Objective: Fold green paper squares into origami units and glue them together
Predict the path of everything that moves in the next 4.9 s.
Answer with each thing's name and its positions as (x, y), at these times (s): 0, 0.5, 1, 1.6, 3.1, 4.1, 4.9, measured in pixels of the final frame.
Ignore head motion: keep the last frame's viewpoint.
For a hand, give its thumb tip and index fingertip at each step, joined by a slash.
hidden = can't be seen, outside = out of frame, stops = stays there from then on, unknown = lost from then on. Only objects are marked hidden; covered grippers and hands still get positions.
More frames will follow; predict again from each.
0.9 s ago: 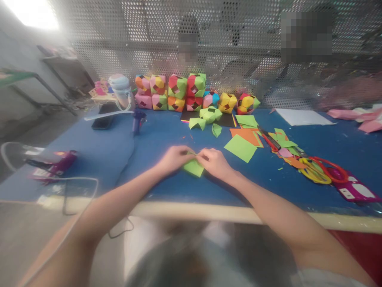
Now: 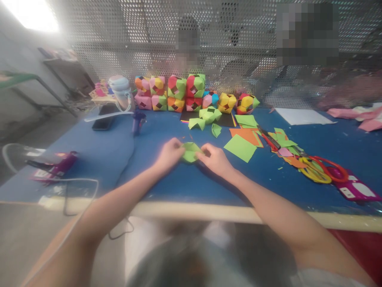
folded green paper: (190, 152) (194, 158) (190, 156) (192, 159) (194, 166) (192, 155) (194, 160)
left hand: (183, 151)/(181, 150) (192, 155)/(185, 155) (191, 153)/(184, 154) (192, 155)/(186, 156) (195, 160)/(188, 161) (192, 151)/(185, 153) (196, 151)/(192, 154)
right hand: (197, 154)/(201, 156) (197, 156)/(204, 160) (195, 155)/(195, 157) (195, 157)/(194, 149) (202, 166)/(196, 169) (197, 158)/(196, 146) (199, 157)/(194, 159)

